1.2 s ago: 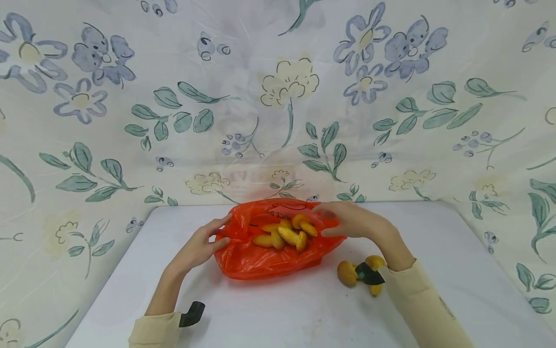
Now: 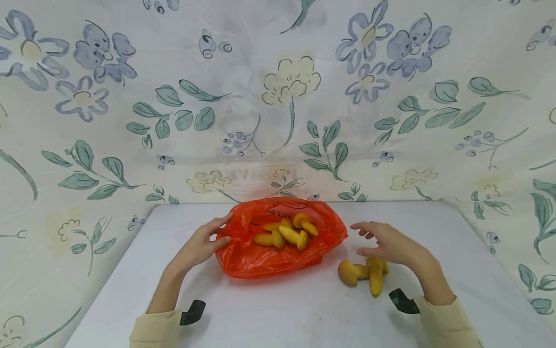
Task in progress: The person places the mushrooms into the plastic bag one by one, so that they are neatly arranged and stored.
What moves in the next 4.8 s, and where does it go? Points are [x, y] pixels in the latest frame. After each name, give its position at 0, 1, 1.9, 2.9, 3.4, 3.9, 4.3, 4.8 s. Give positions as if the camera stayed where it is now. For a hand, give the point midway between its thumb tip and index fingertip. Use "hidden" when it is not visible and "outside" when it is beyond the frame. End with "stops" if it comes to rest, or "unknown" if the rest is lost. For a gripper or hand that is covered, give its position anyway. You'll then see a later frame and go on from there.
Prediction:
yellow mushroom: [376, 276] [376, 276] [377, 275] [378, 275] [379, 273] [380, 271] [382, 264] [384, 257]
right hand: [338, 239] [352, 255] [352, 265] [357, 265] [359, 261] [362, 259] [365, 253] [369, 244]

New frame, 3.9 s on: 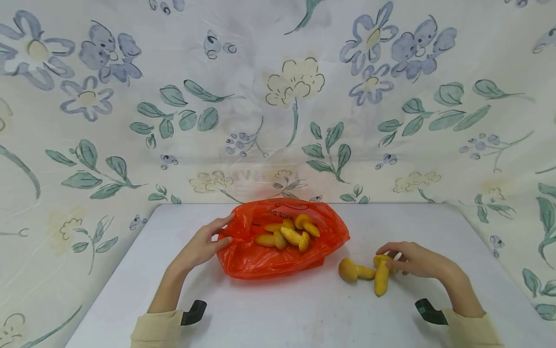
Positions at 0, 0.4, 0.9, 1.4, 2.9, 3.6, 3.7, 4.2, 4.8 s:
yellow mushroom: [382, 274] [385, 266] [387, 259] [388, 255] [375, 226] [358, 214] [354, 213] [336, 212] [313, 220]
right hand: [364, 261] [368, 255] [371, 246] [373, 244] [359, 214] [343, 203] [339, 202] [319, 201] [297, 208]

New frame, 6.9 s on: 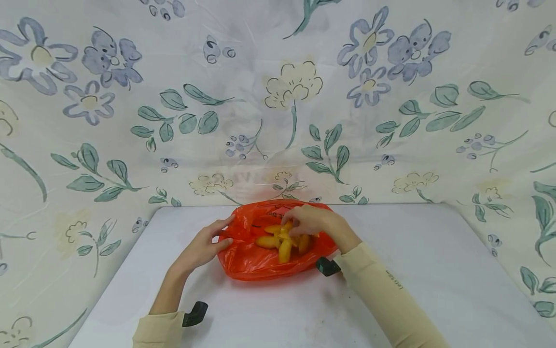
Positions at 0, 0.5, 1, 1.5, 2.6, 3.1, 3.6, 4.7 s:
right hand: [272, 231] [276, 227] [280, 223] [291, 225] [330, 235] [339, 247] [335, 259] [331, 267]

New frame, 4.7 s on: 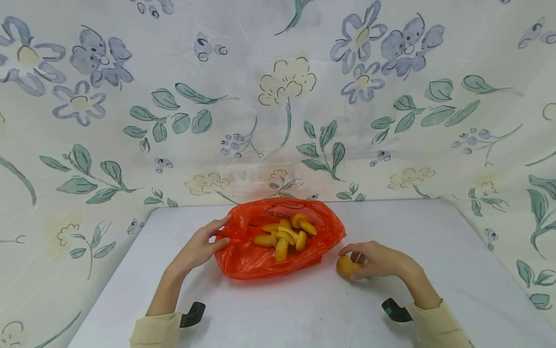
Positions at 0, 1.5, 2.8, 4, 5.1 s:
yellow mushroom with brownish cap: [352, 268] [355, 266] [372, 255] [367, 219] [335, 207]
right hand: [328, 265] [331, 263] [347, 252] [342, 217] [312, 207]

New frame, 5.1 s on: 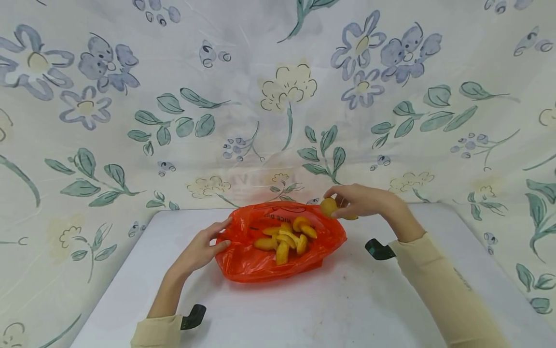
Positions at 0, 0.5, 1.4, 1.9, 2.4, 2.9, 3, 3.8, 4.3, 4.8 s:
yellow mushroom with brownish cap: [336, 210] [322, 211] [291, 223] [284, 225] [276, 227] [271, 228] [269, 228] [270, 239] stops
right hand: [313, 209] [300, 211] [270, 223] [264, 224] [255, 227] [249, 227] [249, 227] [249, 234] [252, 230] [258, 226]

